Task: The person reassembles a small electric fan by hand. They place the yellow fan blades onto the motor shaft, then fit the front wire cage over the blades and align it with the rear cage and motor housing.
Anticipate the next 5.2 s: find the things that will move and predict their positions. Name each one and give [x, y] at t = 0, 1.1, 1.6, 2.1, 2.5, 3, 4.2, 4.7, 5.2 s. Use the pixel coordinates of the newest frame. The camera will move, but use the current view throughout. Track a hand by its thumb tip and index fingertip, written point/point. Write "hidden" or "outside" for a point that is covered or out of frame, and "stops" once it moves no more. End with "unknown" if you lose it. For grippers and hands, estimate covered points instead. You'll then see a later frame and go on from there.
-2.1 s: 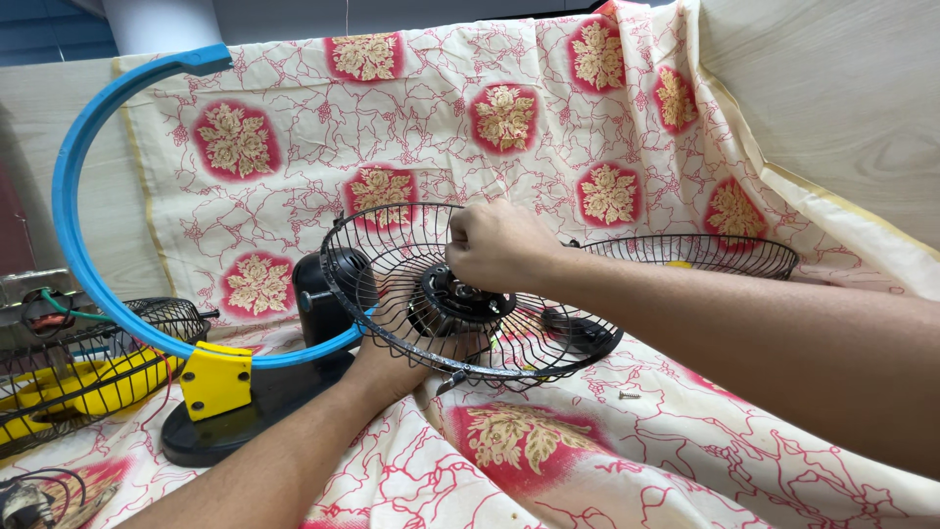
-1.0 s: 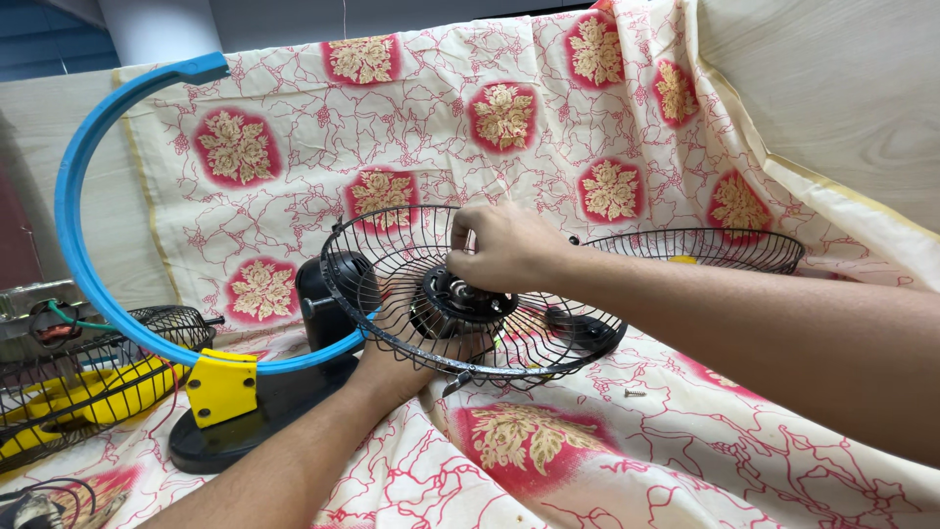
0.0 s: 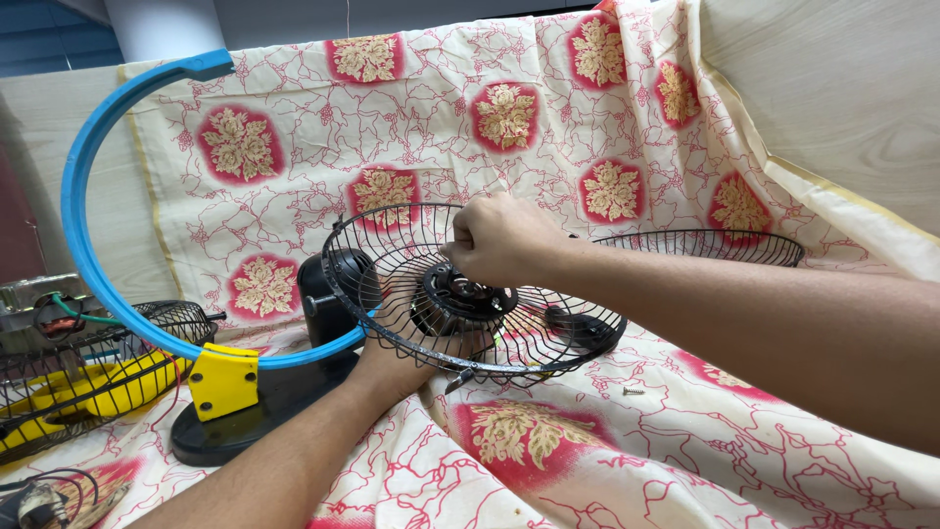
right hand: [448, 254]/[470, 252] [456, 256]/[472, 259] [442, 254]/[484, 264] [453, 256]/[460, 253] [455, 259]/[465, 256] [446, 255]/[464, 253] [440, 261]/[463, 260] [441, 256]/[479, 269] [445, 264]/[470, 256]

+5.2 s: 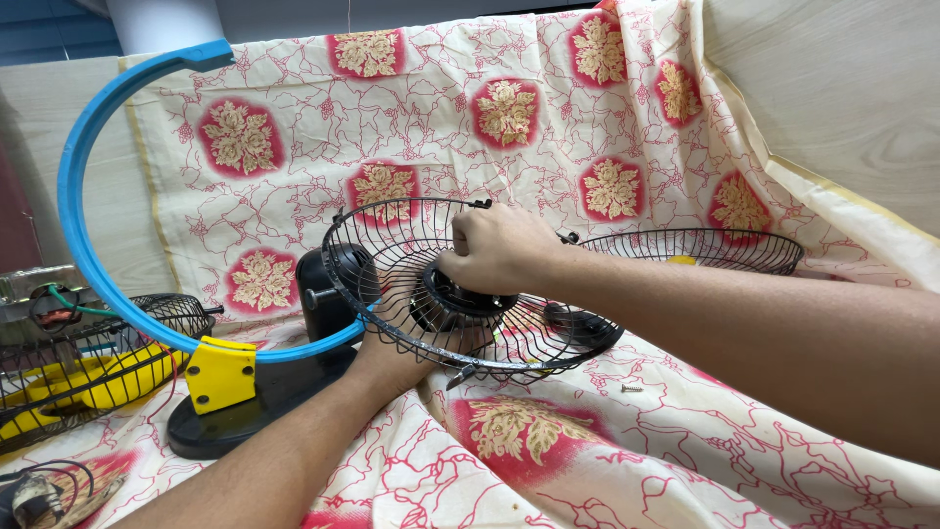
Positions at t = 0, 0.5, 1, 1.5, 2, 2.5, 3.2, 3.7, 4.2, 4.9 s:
black-handled screwdriver: [568, 320] [568, 320] [568, 320] [568, 320] [568, 320] [568, 320] [568, 320] [568, 320] [577, 325] [625, 248]
right hand: [445, 259]/[470, 251] [438, 255]/[454, 255] [435, 259]/[474, 259] [448, 263]/[455, 254] [442, 254]/[460, 258] [437, 256]/[469, 257] [447, 254]/[458, 256] [552, 188]/[556, 195] [592, 328]/[609, 313] [659, 216]/[655, 231]

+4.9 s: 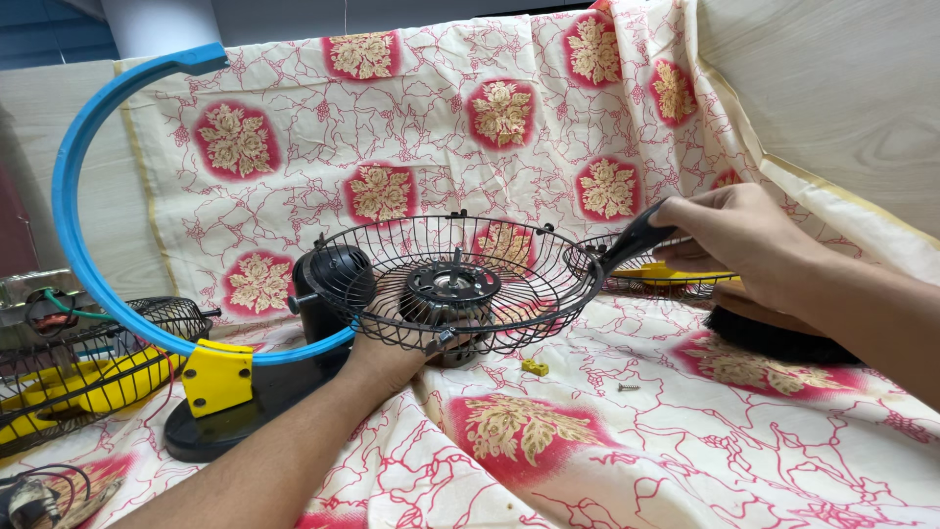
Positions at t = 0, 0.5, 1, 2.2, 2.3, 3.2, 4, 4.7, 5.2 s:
black wire rear fan cage with motor: [452, 287] [464, 289] [478, 294] [472, 294] [475, 295] [486, 301] stops
black-handled screwdriver: [623, 247] [688, 93] [562, 142] [541, 142] [541, 137] [544, 127] [554, 154] [566, 144] [562, 144]
small metal screw: [436, 269] [450, 264] [457, 262] [453, 263] [456, 263] [469, 263] [464, 263] [473, 264] [475, 262]
left hand: [475, 332]/[446, 285] [482, 341]/[446, 283] [485, 349]/[453, 293] [472, 355]/[483, 331] [477, 354]/[467, 313] [487, 358]/[450, 294] [487, 365]/[468, 303] [485, 363]/[468, 312] [493, 363]/[482, 304]
right hand: [657, 215]/[653, 229] [738, 33]/[768, 19] [603, 83]/[633, 44] [583, 73]/[597, 33] [576, 70]/[593, 29] [584, 45]/[606, 23] [590, 88]/[637, 85] [600, 86]/[662, 74] [605, 112]/[584, 59]

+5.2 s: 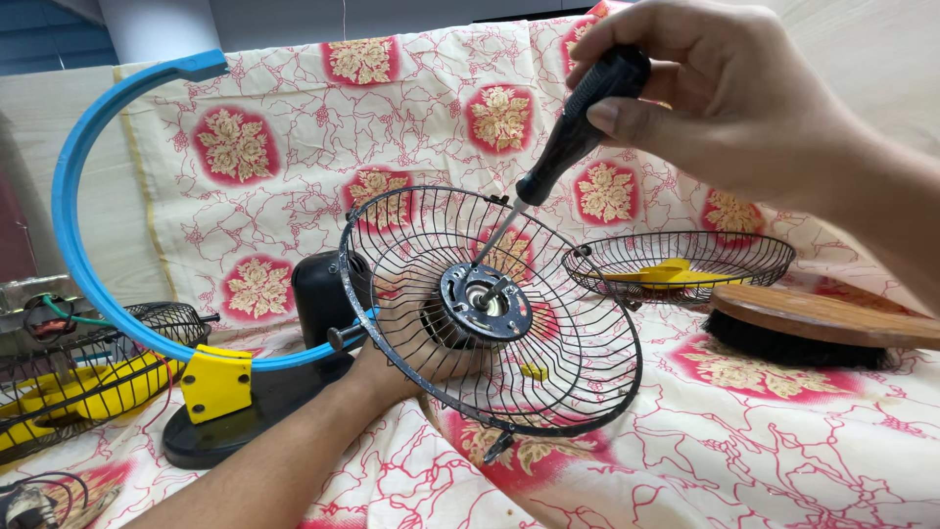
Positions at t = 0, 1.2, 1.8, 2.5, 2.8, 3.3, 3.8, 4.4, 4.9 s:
black-handled screwdriver: [560, 153] [595, 193] [596, 199] [596, 189] [595, 192] [589, 178] [590, 179] [586, 183] [591, 176]
left hand: [490, 369]/[479, 310] [497, 366]/[478, 307] [496, 370]/[475, 311] [493, 364]/[468, 299] [496, 366]/[466, 297] [495, 367]/[472, 320] [491, 378]/[485, 335] [491, 377]/[471, 317] [494, 368]/[457, 293]
right hand: [603, 120]/[582, 67] [624, 218]/[615, 191] [605, 202]/[613, 199] [627, 196]/[599, 182] [597, 177]/[616, 191] [631, 184]/[621, 169] [617, 192]/[624, 161] [606, 166]/[618, 161] [630, 182]/[617, 151]

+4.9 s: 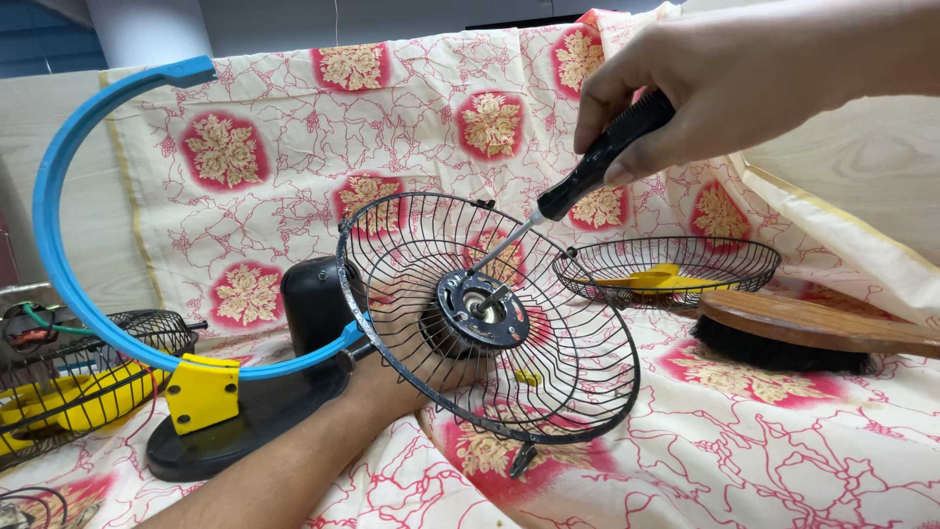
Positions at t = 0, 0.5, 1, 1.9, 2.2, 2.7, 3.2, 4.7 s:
black-handled screwdriver: [579, 184] [577, 197] [574, 176] [578, 179] [571, 181] [561, 189] [565, 175] [655, 256]
left hand: [486, 375]/[448, 300] [486, 381]/[457, 322] [484, 389]/[479, 335] [481, 384]/[483, 359] [474, 387]/[473, 354] [483, 386]/[461, 334] [479, 387]/[472, 337] [482, 373]/[451, 312]
right hand: [616, 190]/[604, 159] [590, 173]/[599, 174] [623, 177]/[592, 157] [639, 181]/[610, 161] [610, 177]/[570, 157] [578, 170]/[594, 165] [613, 172]/[582, 157] [688, 261]/[677, 242]

